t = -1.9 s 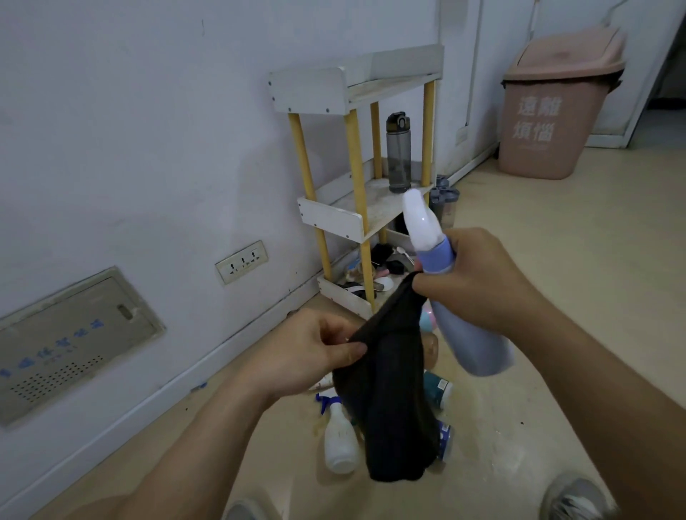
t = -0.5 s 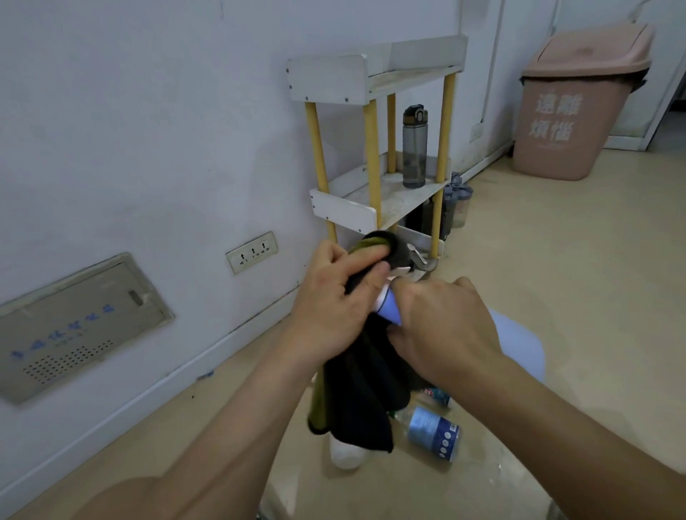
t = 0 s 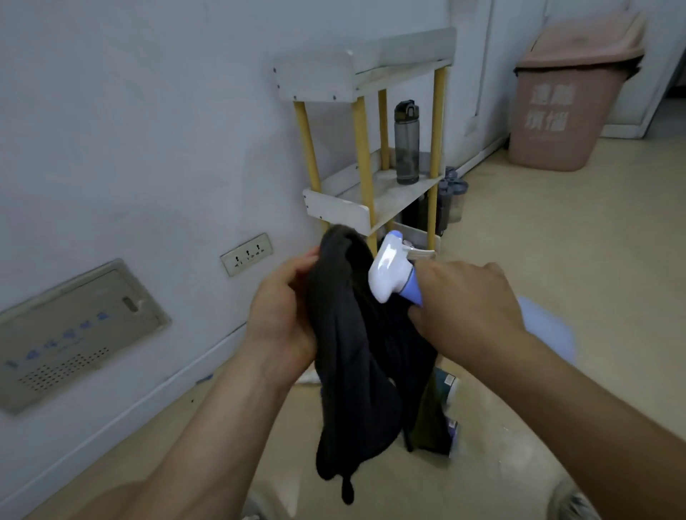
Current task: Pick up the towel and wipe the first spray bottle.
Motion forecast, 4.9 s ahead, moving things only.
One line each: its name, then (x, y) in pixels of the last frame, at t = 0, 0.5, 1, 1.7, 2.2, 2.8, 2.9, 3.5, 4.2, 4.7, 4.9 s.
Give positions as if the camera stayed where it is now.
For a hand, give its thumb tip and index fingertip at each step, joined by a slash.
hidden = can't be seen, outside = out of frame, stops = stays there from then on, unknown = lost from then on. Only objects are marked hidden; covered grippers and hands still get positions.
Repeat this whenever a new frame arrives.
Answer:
green and dark grey towel: (362, 365) (364, 362) (349, 370) (359, 355) (357, 369) (354, 355) (356, 355) (328, 347) (361, 248) (374, 374) (371, 392)
lavender spray bottle with white trigger: (498, 316) (483, 341) (482, 340) (442, 387) (476, 325) (424, 375) (428, 385) (391, 397) (394, 277) (390, 245) (414, 244)
left hand: (330, 261)/(353, 242) (338, 253)/(346, 265) (346, 251)/(344, 284) (318, 239)/(344, 247) (314, 225)/(331, 268) (320, 247)/(342, 273) (311, 251)/(337, 264) (327, 224)/(354, 249) (389, 271)/(400, 263) (344, 241)/(378, 259) (376, 246)/(388, 270)
right hand: (411, 285)/(419, 279) (376, 308)/(376, 309) (387, 334)/(376, 338) (368, 316)/(367, 309) (376, 308)/(384, 295) (364, 328)/(356, 295) (350, 328)/(340, 288) (339, 347)/(338, 353) (387, 235)/(371, 247) (378, 212)/(368, 236) (410, 195)/(395, 223)

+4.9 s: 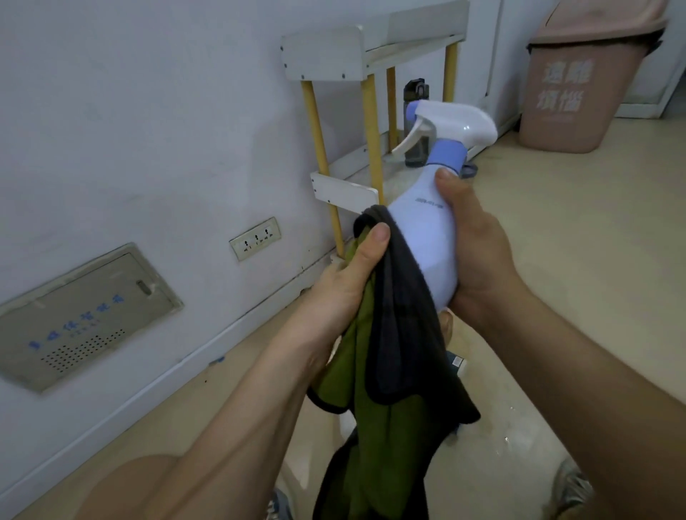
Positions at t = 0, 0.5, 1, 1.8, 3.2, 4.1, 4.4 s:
green and dark grey towel: (388, 365) (310, 332) (382, 275) (368, 279) (415, 389) (382, 396) (327, 388)
lavender spray bottle with white trigger: (431, 220) (399, 263) (416, 251) (395, 286) (420, 252) (401, 270) (365, 299)
left hand: (394, 220)/(403, 247) (318, 242)/(335, 243) (388, 256)/(402, 204) (371, 224)/(398, 207) (369, 256)/(372, 237) (384, 295)/(388, 243) (395, 324)/(375, 256)
right hand: (428, 169)/(411, 200) (388, 205)/(375, 228) (413, 194)/(392, 216) (396, 210)/(373, 230) (410, 192)/(401, 214) (390, 222)/(381, 239) (337, 242)/(339, 252)

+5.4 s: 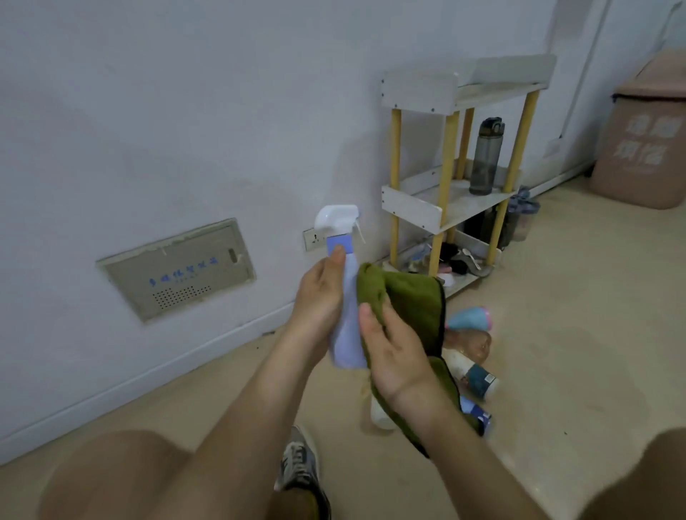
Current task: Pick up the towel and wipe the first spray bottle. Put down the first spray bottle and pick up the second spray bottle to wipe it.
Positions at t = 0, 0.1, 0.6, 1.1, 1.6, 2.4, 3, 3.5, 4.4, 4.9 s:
green and dark grey towel: (413, 322) (407, 313) (455, 363) (425, 380) (413, 382) (478, 307) (414, 136) (361, 298) (316, 387) (342, 370)
lavender spray bottle with white trigger: (347, 295) (366, 300) (404, 360) (430, 303) (409, 255) (400, 215) (385, 291) (340, 243) (295, 323) (285, 358)
left hand: (339, 244)/(353, 270) (364, 256)/(380, 280) (410, 289)/(418, 266) (436, 249)/(432, 223) (394, 204)/(407, 220) (383, 183)/(411, 207) (399, 231)/(398, 201) (335, 198)/(343, 191) (302, 308)/(295, 299) (287, 346)/(278, 348)
right hand: (365, 295)/(362, 277) (377, 290)/(380, 268) (407, 248)/(417, 216) (452, 216)/(421, 220) (445, 257)/(428, 255) (404, 274)/(417, 227) (404, 140)/(410, 117) (355, 184)/(354, 165) (321, 337)/(312, 346) (343, 327)/(341, 332)

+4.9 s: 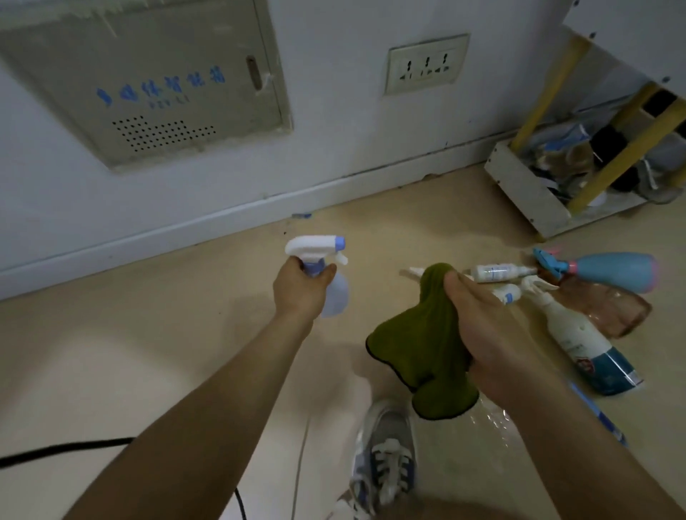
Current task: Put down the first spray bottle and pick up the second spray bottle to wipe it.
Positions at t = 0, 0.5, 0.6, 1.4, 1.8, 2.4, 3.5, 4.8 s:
green and dark grey towel: (427, 348) (429, 356) (439, 360) outside outside (651, 512) outside hidden
lavender spray bottle with white trigger: (324, 279) (330, 306) (329, 304) (323, 300) stops
clear blue-labelled spray bottle with yellow and green trigger: (595, 411) (595, 411) (595, 411) (595, 411) (595, 411) (595, 411) (654, 435) hidden
left hand: (330, 264)/(314, 260) (339, 301)/(313, 303) (337, 314)/(309, 307) outside (562, 468)/(542, 465) (533, 377)/(558, 357) (588, 408)/(543, 411) unknown
right hand: (448, 274)/(434, 273) (458, 289)/(441, 286) (469, 291)/(454, 287) outside outside outside (643, 492)/(628, 467) unknown

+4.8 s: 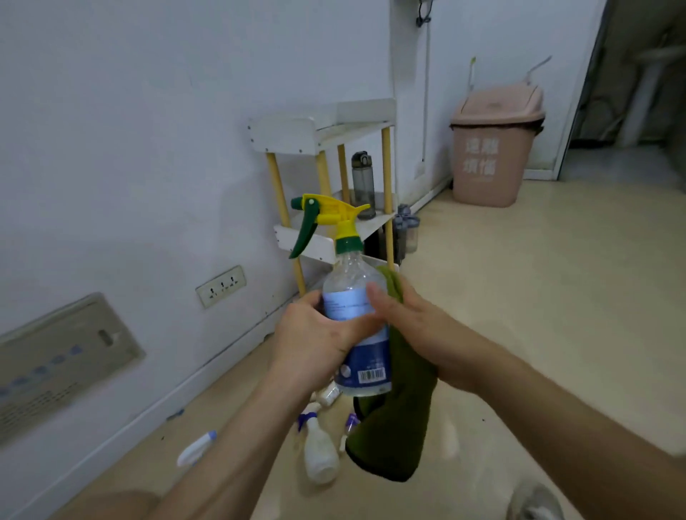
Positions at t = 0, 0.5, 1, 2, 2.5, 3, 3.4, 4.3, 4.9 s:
green and dark grey towel: (399, 402) (385, 352) (363, 354) (346, 350) (351, 342) (363, 359) (364, 358) (304, 332) (309, 339)
clear blue-labelled spray bottle with yellow and green trigger: (357, 316) (373, 265) (370, 276) (331, 279) (347, 285) (371, 274) (361, 278) (364, 318) (359, 342)
left hand: (388, 313)/(355, 297) (329, 256)/(358, 275) (340, 268)/(348, 268) (311, 260)/(332, 261) (343, 255)/(328, 252) (349, 264)/(357, 272) (351, 271)/(345, 272) (274, 238)/(296, 261) (282, 238)/(300, 267)
right hand: (368, 286)/(360, 268) (394, 275)/(358, 269) (369, 290)/(364, 250) (327, 274)/(338, 242) (349, 262)/(347, 243) (371, 258)/(359, 265) (356, 257)/(357, 253) (341, 300)/(336, 282) (325, 337)/(322, 302)

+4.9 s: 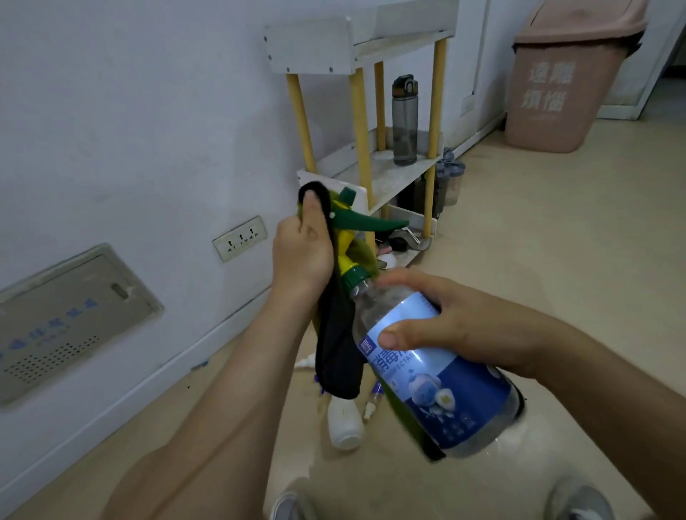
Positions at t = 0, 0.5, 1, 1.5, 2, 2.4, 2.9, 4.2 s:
green and dark grey towel: (341, 327) (336, 262) (344, 363) (349, 371) (367, 373) (341, 371) (352, 358) (326, 354)
clear blue-labelled spray bottle with yellow and green trigger: (420, 354) (428, 376) (402, 335) (401, 312) (411, 313) (382, 297) (405, 300) (383, 344)
left hand: (306, 188)/(331, 230) (369, 214)/(370, 210) (317, 223)/(334, 239) (391, 238)/(391, 248) (396, 233)/(387, 260) (363, 227)/(352, 260) (371, 214)/(371, 239) (313, 196)/(304, 254)
right hand: (369, 345)/(361, 284) (366, 351)/(355, 315) (394, 365)/(371, 293) (363, 336)/(391, 251) (373, 339)/(395, 218) (351, 340)/(389, 264) (395, 325)/(377, 285) (358, 383)/(351, 279)

